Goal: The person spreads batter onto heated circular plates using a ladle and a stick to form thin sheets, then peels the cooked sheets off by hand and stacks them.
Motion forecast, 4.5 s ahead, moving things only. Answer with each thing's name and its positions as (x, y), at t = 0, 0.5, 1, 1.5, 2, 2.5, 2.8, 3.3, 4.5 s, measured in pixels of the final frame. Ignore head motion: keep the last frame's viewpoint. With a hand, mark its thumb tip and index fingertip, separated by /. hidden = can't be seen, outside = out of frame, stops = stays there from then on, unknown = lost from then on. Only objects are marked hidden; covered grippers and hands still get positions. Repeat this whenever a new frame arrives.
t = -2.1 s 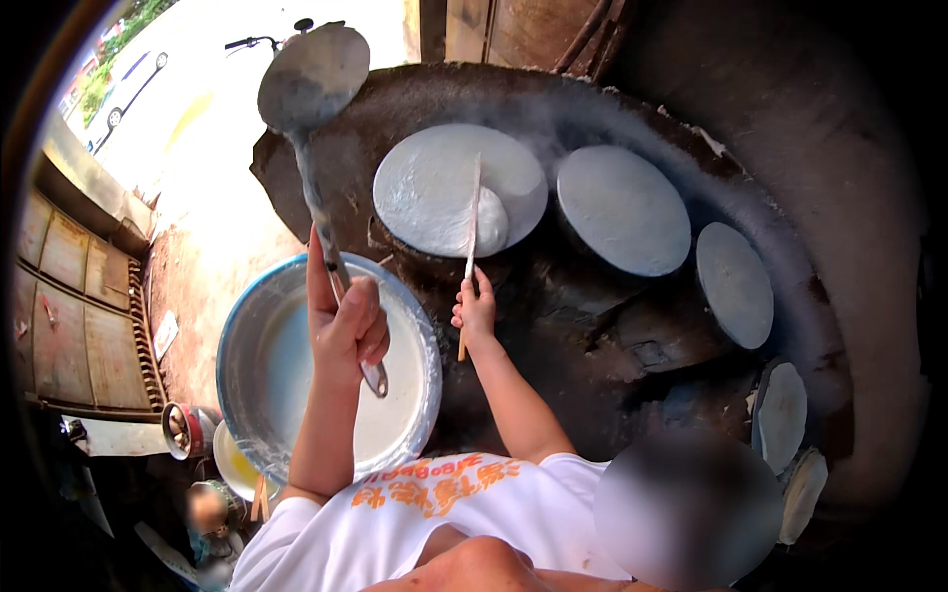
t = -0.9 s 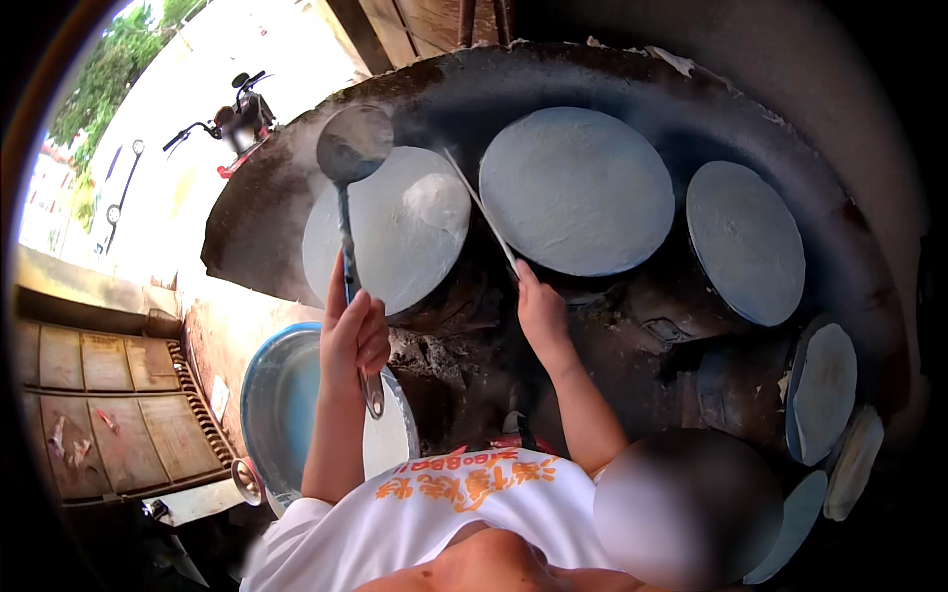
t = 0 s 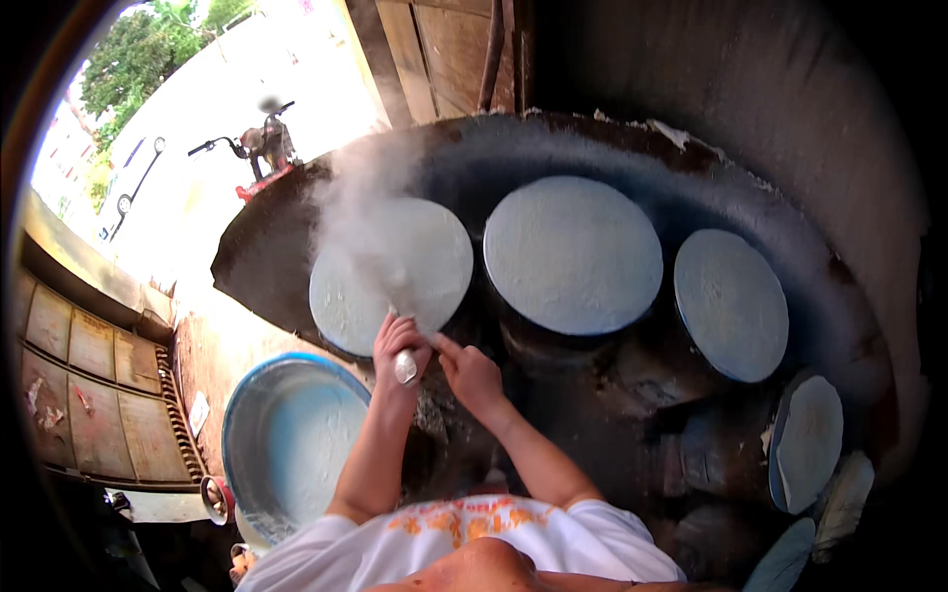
metal ladle: (394, 303) (245, 403) hidden hidden hidden hidden hidden hidden hidden
flat wooden spreading stick: (421, 329) (461, 342) (740, 469) (852, 466) (859, 423) outside hidden outside hidden
thin round cooked sheet: (809, 440) (809, 440) (809, 440) (807, 450) (788, 441) outside outside outside outside
left hand: (387, 310)/(383, 333) (236, 411)/(241, 439) (399, 348)/(420, 356) (755, 338)/(762, 325) (809, 366)/(805, 363) (815, 561)/(816, 557) outside outside unknown
right hand: (446, 360)/(445, 341) (473, 375)/(472, 358) (723, 517)/(720, 503) (809, 498)/(811, 503) (834, 469)/(836, 470) outside outside outside outside

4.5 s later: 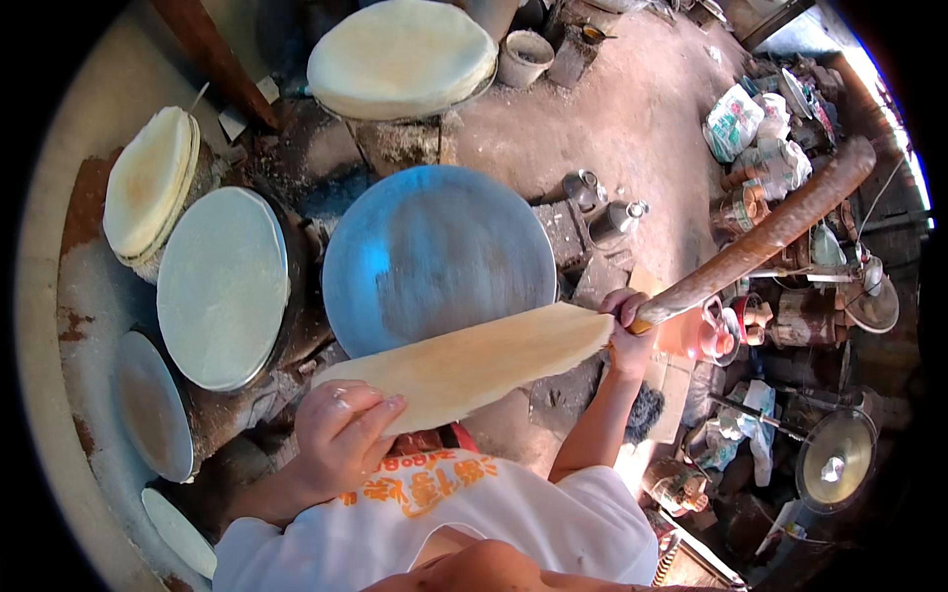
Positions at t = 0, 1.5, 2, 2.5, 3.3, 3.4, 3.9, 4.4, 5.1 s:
flat wooden spreading stick: (755, 244) (182, 61) (149, 108) outside outside outside outside outside outside
thin round cooked sheet: (467, 366) (114, 186) (125, 216) stops
left hand: (390, 432)/(397, 404) (102, 255)/(104, 240) (173, 462)/(161, 455) outside outside outside outside outside outside
right hand: (597, 321)/(626, 320) (174, 139)/(169, 139) (181, 160)/(183, 160) (294, 574)/(297, 577) outside outside outside outside outside

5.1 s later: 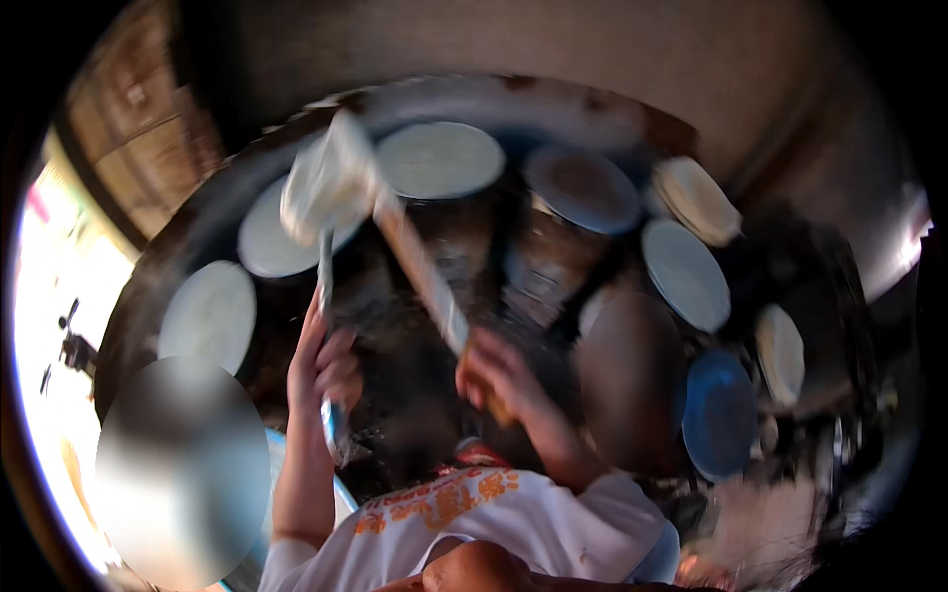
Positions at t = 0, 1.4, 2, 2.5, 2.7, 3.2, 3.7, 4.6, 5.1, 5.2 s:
metal ladle: (326, 274) (592, 167) (560, 160) (554, 164) (548, 163) (549, 167) (548, 197) (546, 192) (563, 137) (557, 125)
flat wooden spreading stick: (427, 281) (626, 226) (623, 209) (621, 198) (605, 184) (597, 176) (579, 182) (602, 186) (609, 212) (617, 201)
left hand: (318, 320)/(323, 282) (583, 176)/(597, 164) (550, 174)/(559, 160) (555, 178)/(555, 163) (553, 184)/(547, 168) (556, 190)/(547, 168) (554, 229)/(544, 207) (560, 225)/(546, 206) (567, 158)/(557, 143) (559, 154)/(552, 132)
right hand: (468, 354)/(454, 330) (599, 259)/(608, 249) (609, 245)/(616, 233) (618, 236)/(621, 223) (610, 220)/(610, 206) (617, 211)/(612, 198) (611, 214)/(603, 205) (633, 211)/(625, 204) (650, 242)/(646, 234) (634, 250)/(632, 241)

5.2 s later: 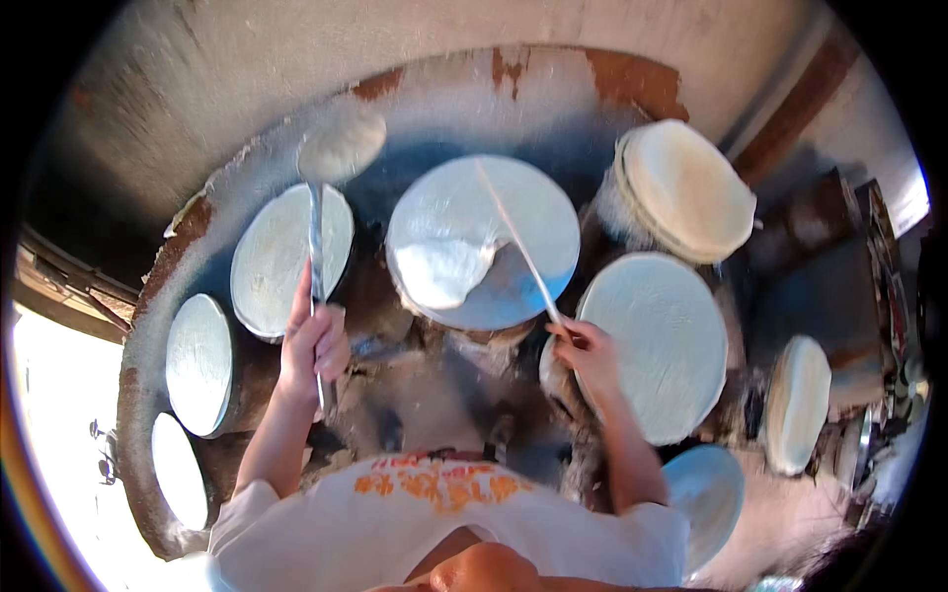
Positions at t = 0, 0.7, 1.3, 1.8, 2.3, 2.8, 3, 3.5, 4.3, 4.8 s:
metal ladle: (315, 244) (238, 274) (358, 268) (456, 262) (470, 242) (466, 231) (461, 290) (385, 269) outside (676, 584)
flat wooden spreading stick: (524, 255) (496, 297) (535, 292) (497, 286) (545, 314) (548, 322) (482, 350) (496, 300) (636, 567) (638, 582)
left hand: (322, 315)/(311, 262) (249, 350)/(242, 293) (349, 347)/(355, 284) (440, 324)/(445, 268) (468, 246)/(464, 244) (471, 236)/(465, 227) (468, 295)/(462, 293) (372, 276)/(362, 307) outside (675, 581)/(669, 584)
right hand: (554, 338)/(552, 321) (473, 325)/(490, 316) (535, 347)/(544, 335) (512, 325)/(515, 310) (535, 363)/(547, 349) (539, 373)/(537, 366) (479, 357)/(479, 348) (510, 355)/(514, 341) (586, 586)/(606, 580) (590, 586)/(611, 587)

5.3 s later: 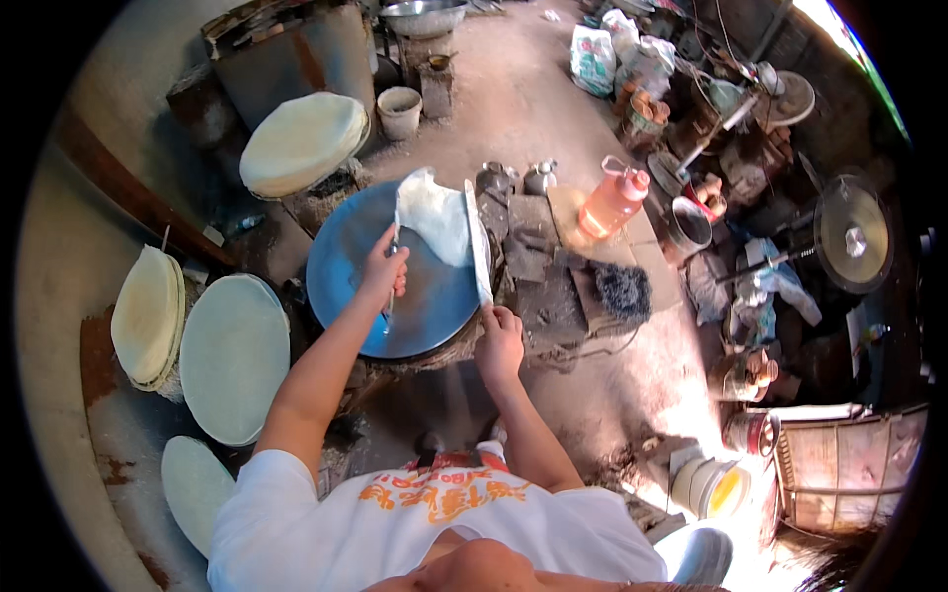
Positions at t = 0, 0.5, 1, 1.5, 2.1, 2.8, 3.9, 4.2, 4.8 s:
metal ladle: (396, 244) (352, 245) (314, 267) (314, 305) (323, 323) (382, 377) (262, 417) (257, 454) (333, 398)
flat wooden spreading stick: (480, 255) (420, 231) (451, 225) (415, 203) (366, 240) (368, 259) (353, 364) (414, 348) (463, 299)
left hand: (408, 251)/(397, 226) (367, 260)/(355, 239) (311, 286)/(312, 315) (335, 332)/(319, 311) (361, 329)/(321, 327) (426, 413)/(391, 398) (323, 465)/(271, 428) (314, 503)/(267, 461) (386, 447)/(341, 406)
right hand: (487, 331)/(486, 304) (445, 300)/(438, 280) (482, 290)/(473, 273) (473, 246)/(453, 237) (432, 233)/(413, 236) (430, 239)/(413, 241) (368, 391)/(365, 375) (419, 398)/(423, 380) (501, 345)/(494, 330)

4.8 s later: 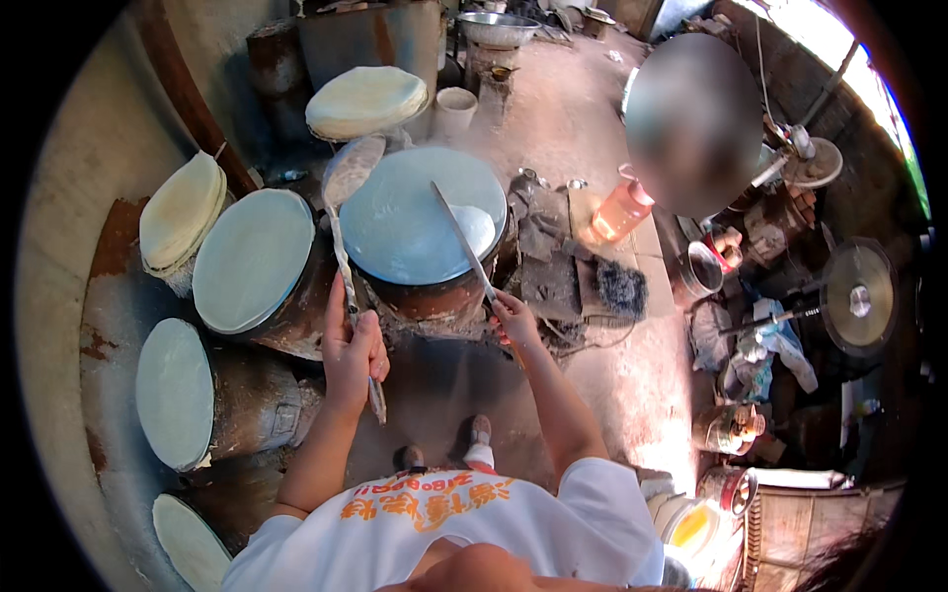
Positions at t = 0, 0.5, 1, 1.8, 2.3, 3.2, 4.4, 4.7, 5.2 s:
metal ladle: (342, 259) (420, 226) (419, 246) (417, 268) (399, 565) hidden hidden hidden hidden
flat wooden spreading stick: (470, 255) (521, 265) (487, 258) (459, 307) (413, 387) (251, 591) (135, 479) (140, 496) (183, 179)
thin round cooked sheet: (190, 543) (190, 543) (190, 543) (190, 543) (190, 543) (190, 543) (169, 573) (209, 558) (195, 307)
left hand: (372, 315)/(344, 274) (436, 258)/(416, 230) (424, 245)/(418, 248) (410, 290)/(421, 313) (466, 586)/outside outside outside (255, 576)/(244, 576) (208, 395)/(200, 384)
right hand: (495, 303)/(491, 291) (537, 306)/(530, 287) (538, 299)/(531, 284) (536, 326)/(527, 310) (489, 348)/(474, 344) (226, 540)/(221, 546) (162, 501)/(171, 498) (178, 508)/(177, 498) (216, 260)/(224, 253)

